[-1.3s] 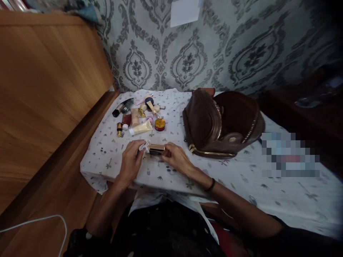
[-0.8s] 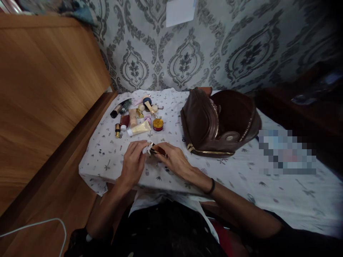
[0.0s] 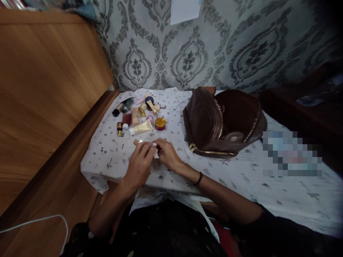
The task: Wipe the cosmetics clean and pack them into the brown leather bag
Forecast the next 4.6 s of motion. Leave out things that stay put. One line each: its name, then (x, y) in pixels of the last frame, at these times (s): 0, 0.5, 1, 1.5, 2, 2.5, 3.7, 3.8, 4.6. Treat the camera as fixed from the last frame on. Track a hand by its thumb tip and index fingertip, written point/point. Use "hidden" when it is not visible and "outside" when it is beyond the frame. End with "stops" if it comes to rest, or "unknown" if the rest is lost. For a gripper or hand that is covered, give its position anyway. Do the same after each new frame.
gold compact case with dark round center: (147, 145) (144, 142) (145, 140) (154, 135) (156, 140) hidden (223, 116) (222, 116) hidden
white cleaning wipe: (155, 151) (158, 157) (155, 149) (149, 148) (140, 143) (152, 141) (171, 151) (172, 153) (173, 158)
left hand: (149, 154)/(158, 149) (155, 156)/(160, 152) (157, 157)/(158, 157) (145, 151)/(153, 149) (143, 137)/(144, 133) (166, 138)/(156, 135) (175, 151)/(175, 146) (175, 154)/(177, 149) (175, 159)/(179, 154)
right hand: (157, 151)/(149, 149) (149, 135)/(143, 134) (144, 133)/(145, 136) (155, 128)/(154, 131) (161, 132)/(157, 127) unknown

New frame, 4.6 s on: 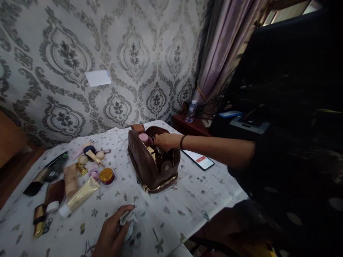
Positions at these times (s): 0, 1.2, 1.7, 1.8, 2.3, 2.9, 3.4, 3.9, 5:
white cleaning wipe: (128, 220) (129, 217) (128, 217) (128, 217) (127, 214) (101, 208) (48, 191) (14, 208) (39, 194)
left hand: (129, 222)/(134, 209) (130, 214)/(133, 207) (130, 214)/(133, 207) (130, 215)/(133, 207) (129, 212)/(133, 206) (104, 206)/(108, 197) (47, 192)/(50, 183) (19, 208)/(24, 200) (41, 193)/(45, 188)
right hand: (164, 148)/(156, 146) (160, 145)/(155, 144) (171, 161)/(177, 167) (174, 165)/(177, 170) (172, 169)/(163, 165) (125, 204)/(117, 206) (111, 189)/(109, 184) (110, 192)/(107, 189) (112, 191)/(108, 193)

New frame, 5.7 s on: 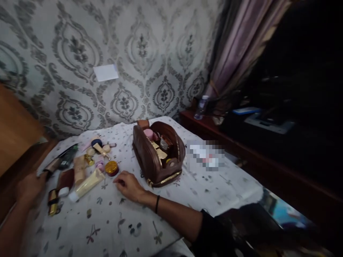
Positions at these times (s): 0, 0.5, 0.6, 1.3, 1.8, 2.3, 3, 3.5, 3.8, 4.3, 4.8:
white cleaning wipe: hidden hidden hidden (114, 208) (94, 200) (86, 217) (104, 194) (99, 204) (99, 208) (107, 187) (117, 184)
glass foundation bottle with black cap: (73, 179) (93, 188) (105, 189) (117, 203) (114, 195) (114, 193) (115, 192) (114, 191) (115, 191) (114, 186) hidden
right hand: (118, 185)/(112, 184) (103, 189)/(98, 184) (107, 184)/(102, 186) (111, 225)/(108, 185) (119, 202)/(114, 194) (118, 200)/(112, 193) (115, 201)/(113, 193) (114, 193)/(115, 181) (117, 188)/(117, 178) (117, 187)/(112, 179) (115, 192)/(111, 182)

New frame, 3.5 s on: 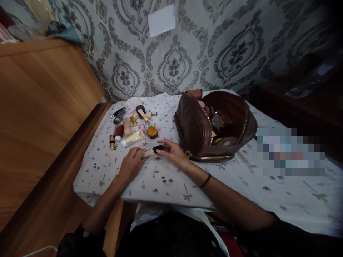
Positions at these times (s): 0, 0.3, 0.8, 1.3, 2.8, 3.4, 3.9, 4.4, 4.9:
white cleaning wipe: (142, 155) (143, 157) (152, 144) (160, 145) (133, 159) (143, 158) (142, 170) (153, 153) (151, 171)
glass foundation bottle with black cap: (153, 151) (154, 151) (155, 147) hidden (151, 155) (153, 154) (153, 156) (156, 161) (157, 159)
left hand: (145, 157)/(145, 152) (147, 165)/(150, 152) (147, 147)/(153, 142) (155, 148)/(162, 148) (138, 154)/(140, 153) (144, 159)/(148, 161) (140, 172)/(144, 174) (153, 152)/(159, 148) (148, 176)/(157, 173)

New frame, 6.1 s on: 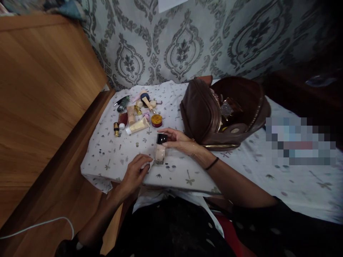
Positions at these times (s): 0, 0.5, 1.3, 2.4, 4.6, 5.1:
white cleaning wipe: (148, 164) (156, 142) (146, 157) (168, 151) hidden hidden
glass foundation bottle with black cap: (160, 148) (157, 155) (161, 138) (267, 81) hidden (243, 107)
left hand: (148, 165)/(154, 162) (153, 139)/(163, 140) (152, 152)/(154, 148) (175, 141)/(172, 147) unknown
right hand: (162, 145)/(158, 133) (159, 153)/(156, 145) (164, 135)/(163, 130) (260, 85)/(279, 63) (243, 110)/(236, 110) (235, 126)/(233, 130)

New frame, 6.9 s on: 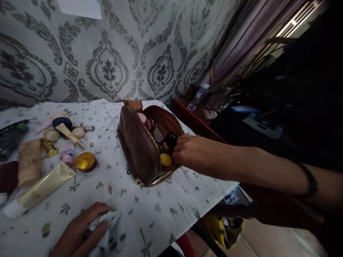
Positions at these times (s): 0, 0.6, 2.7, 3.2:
white cleaning wipe: (106, 228) (105, 227) (94, 234) outside
left hand: (104, 224)/(110, 211) (104, 223)/(109, 210) (101, 223)/(106, 214) outside
right hand: (180, 158)/(182, 165) (178, 159)/(175, 168) (162, 147)/(165, 157) (161, 168)/(154, 162)

